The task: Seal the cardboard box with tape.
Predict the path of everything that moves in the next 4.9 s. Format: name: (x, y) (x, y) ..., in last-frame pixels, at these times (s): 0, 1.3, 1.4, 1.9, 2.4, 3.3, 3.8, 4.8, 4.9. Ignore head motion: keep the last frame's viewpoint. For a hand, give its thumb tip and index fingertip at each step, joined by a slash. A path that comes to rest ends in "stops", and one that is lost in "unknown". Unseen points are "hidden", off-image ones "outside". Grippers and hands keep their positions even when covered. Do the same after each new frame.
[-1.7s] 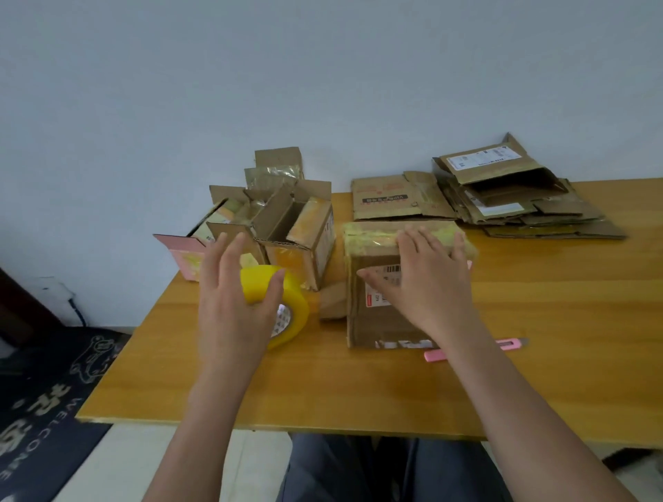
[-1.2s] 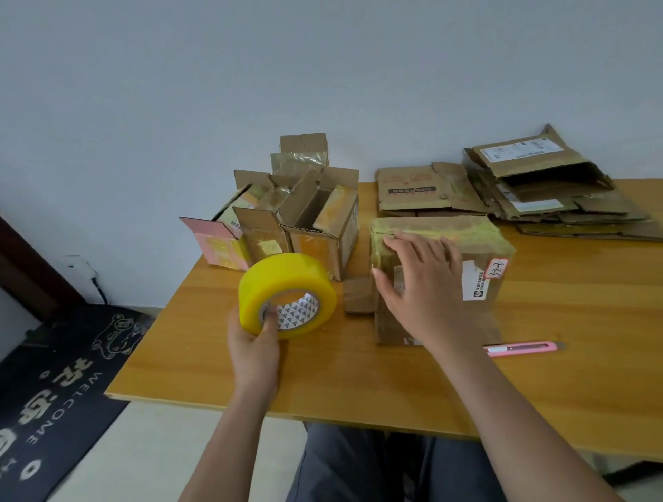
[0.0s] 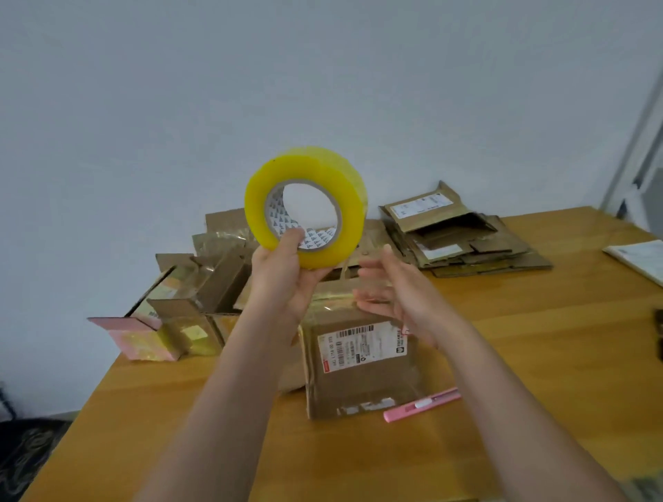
yellow tape roll: (306, 208) (334, 261) (336, 262) (324, 263) (328, 262) (315, 272) (337, 268) (319, 279) (301, 287)
cardboard box with red-marked label: (359, 345) (359, 345) (359, 345) (359, 345) (359, 345) (363, 344) (381, 339) stops
left hand: (306, 232)/(303, 223) (316, 269)/(313, 259) (313, 270)/(310, 262) (308, 273)/(302, 263) (311, 274)/(307, 267) (301, 293)/(297, 299) (319, 287)/(312, 292) (312, 300)/(291, 288) (289, 308)/(272, 299)
right hand: (380, 247)/(355, 264) (412, 274)/(413, 274) (420, 274)/(419, 274) (420, 278)/(423, 284) (416, 285)/(418, 269) (391, 289)/(384, 285) (391, 293)/(397, 274) (370, 301)/(372, 282) (371, 299)/(373, 281)

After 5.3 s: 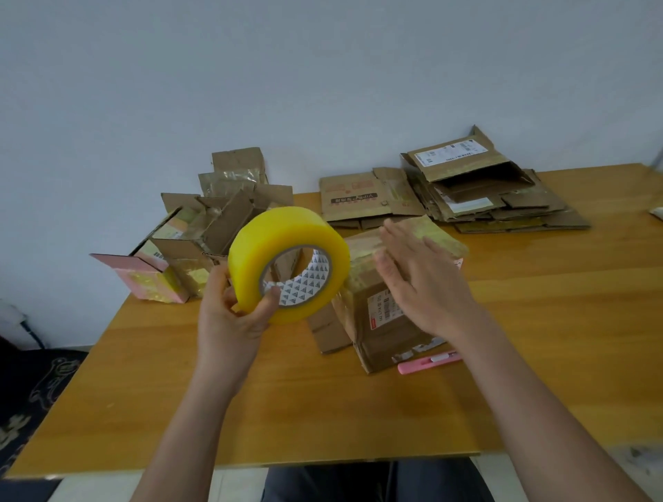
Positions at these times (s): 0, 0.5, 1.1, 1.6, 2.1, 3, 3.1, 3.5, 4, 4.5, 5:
yellow tape roll: (289, 264) (278, 312) (281, 337) (268, 382) (293, 383) (281, 376) (282, 380) (279, 382) (280, 383) (278, 384) (274, 387)
cardboard box with red-marked label: (394, 292) (387, 290) (390, 287) (391, 285) (396, 281) (387, 280) (377, 279) stops
pink utility knife: (432, 361) (432, 361) (432, 361) (432, 361) (432, 361) (432, 361) (432, 361) (434, 363) (443, 281) (398, 284) (397, 283)
left hand: (277, 284)/(259, 271) (266, 332)/(249, 314) (279, 346)/(258, 293) (297, 368)/(269, 295) (287, 310)/(303, 310) (339, 314)/(344, 308) (341, 318)/(347, 310) (330, 319)/(336, 318) (327, 315)/(333, 313) (325, 315)/(331, 317) (320, 321)/(326, 325)
right hand: (375, 254)/(377, 226) (367, 256)/(366, 241) (342, 277)/(348, 245) (356, 289)/(354, 246) (349, 273)/(360, 252) (354, 280)/(359, 245) (395, 258)/(395, 239) (449, 353)/(441, 345) (401, 286)/(399, 284) (366, 283)/(357, 282) (366, 287)/(366, 301)

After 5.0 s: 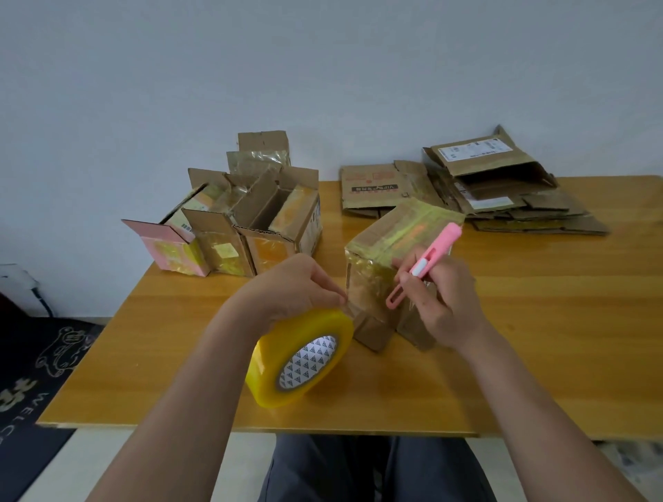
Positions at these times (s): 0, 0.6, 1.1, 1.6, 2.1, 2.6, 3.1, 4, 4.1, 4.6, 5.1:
yellow tape roll: (300, 355) (291, 356) (288, 351) (287, 353) (287, 353) (215, 315) (217, 314) (184, 315) stops
pink utility knife: (425, 265) (422, 261) (492, 336) (483, 334) stops
left hand: (348, 296)/(352, 302) (330, 299)/(338, 301) (338, 291)/(346, 293) (336, 292)/(343, 293) (318, 310)/(294, 247) (171, 335)/(171, 273) (205, 300)/(241, 261) (378, 265)/(391, 255) (383, 263)/(389, 252) (375, 277)/(386, 249) (355, 244)/(378, 212)
right hand: (397, 265)/(396, 279) (392, 260)/(384, 274) (495, 329)/(489, 305) (397, 309)/(393, 317) (329, 288)/(333, 302) (262, 285)/(262, 294) (264, 319)/(292, 285) (411, 262)/(402, 257) (393, 267)/(404, 259) (389, 279)/(406, 259) (457, 210)/(450, 195)

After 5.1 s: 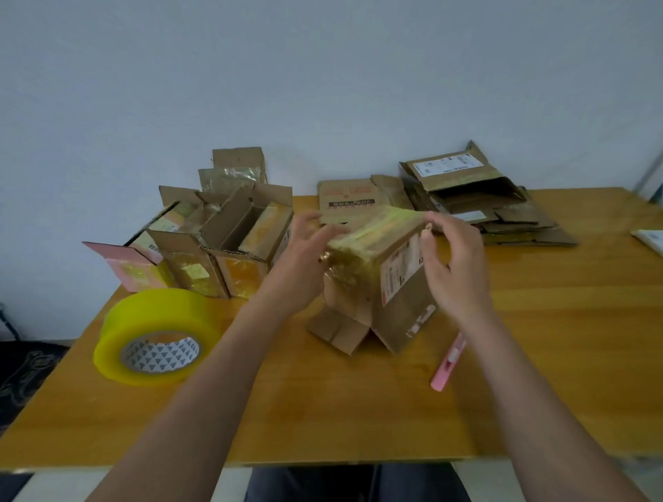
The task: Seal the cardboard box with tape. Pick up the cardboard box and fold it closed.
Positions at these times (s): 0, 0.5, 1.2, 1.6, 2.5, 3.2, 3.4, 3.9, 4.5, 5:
cardboard box with red-marked label: (376, 269) (377, 245) (374, 274) (373, 276) (376, 284) (397, 263) (438, 260) (580, 242) (587, 236) (587, 236)
left hand: (326, 263)/(349, 230) (356, 220)/(319, 206) (335, 274)/(322, 255) (354, 261)/(335, 268) (322, 251)/(319, 251) (355, 275)/(353, 251) (401, 263)/(401, 247) (504, 230)/(496, 234) (361, 226)/(357, 196) (344, 214)/(364, 192)
right hand: (425, 228)/(419, 212) (420, 214)/(429, 216) (421, 273)/(426, 276) (400, 261)/(431, 279) (427, 273)/(419, 283) (455, 277)/(461, 251) (495, 273)/(511, 250) (537, 275)/(623, 257) (398, 262)/(408, 229) (396, 261)/(402, 241)

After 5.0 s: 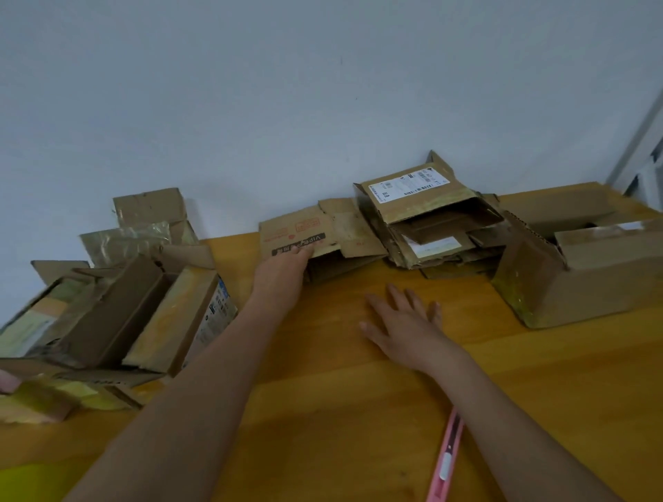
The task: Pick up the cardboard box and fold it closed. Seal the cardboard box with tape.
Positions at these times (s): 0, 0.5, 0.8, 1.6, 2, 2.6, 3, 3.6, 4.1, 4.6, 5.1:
cardboard box with blue-marked label: (319, 234) (338, 291) (311, 348) (294, 425) (298, 421) (306, 413) (300, 417) (298, 411) (300, 422) (315, 429) (315, 429)
left hand: (290, 262)/(312, 231) (289, 268)/(303, 256) (241, 278)/(256, 304) (264, 451)/(236, 373) (233, 412)/(225, 433) (243, 397)/(254, 369) (238, 407)/(259, 371) (237, 399)/(256, 376) (239, 395)/(240, 347) outside outside
right hand: (360, 319)/(365, 288) (366, 332)/(377, 271) (418, 307)/(379, 286) (368, 343)/(380, 290) (362, 356)/(367, 339) (361, 358)/(340, 351) (341, 357)/(330, 352) (362, 349)/(336, 353) (350, 365)/(340, 341) (188, 473)/(172, 429) outside/(78, 473)

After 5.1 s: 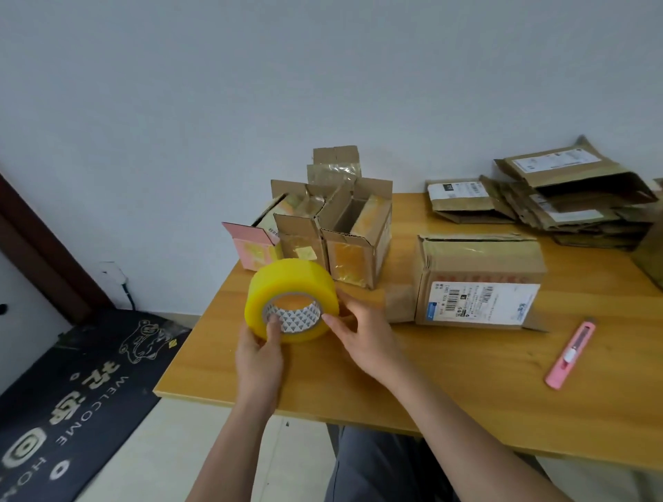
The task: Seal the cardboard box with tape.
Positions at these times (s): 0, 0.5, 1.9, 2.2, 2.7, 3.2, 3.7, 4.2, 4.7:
yellow tape roll: (291, 300) (283, 214) (443, 215) (448, 218) (461, 219) (458, 219) (465, 216) (504, 216) (489, 217)
cardboard box with blue-marked label: (479, 283) (479, 283) (479, 283) (479, 283) (479, 283) (479, 283) (502, 287) (529, 282) (517, 286)
left hand: (273, 311)/(270, 306) (260, 232)/(260, 221) (417, 220)/(406, 211) (422, 215)/(400, 204) (432, 215)/(418, 206) (436, 226)/(428, 254) (445, 221)/(437, 244) (499, 245)/(473, 244) (481, 250)/(466, 229)
right hand: (320, 313)/(323, 287) (344, 226)/(343, 203) (547, 235)/(556, 232) (549, 240)/(564, 238) (543, 249)/(555, 249) (523, 258)/(527, 271) (560, 261)/(544, 249) (589, 253)/(562, 235) (549, 249)/(548, 235)

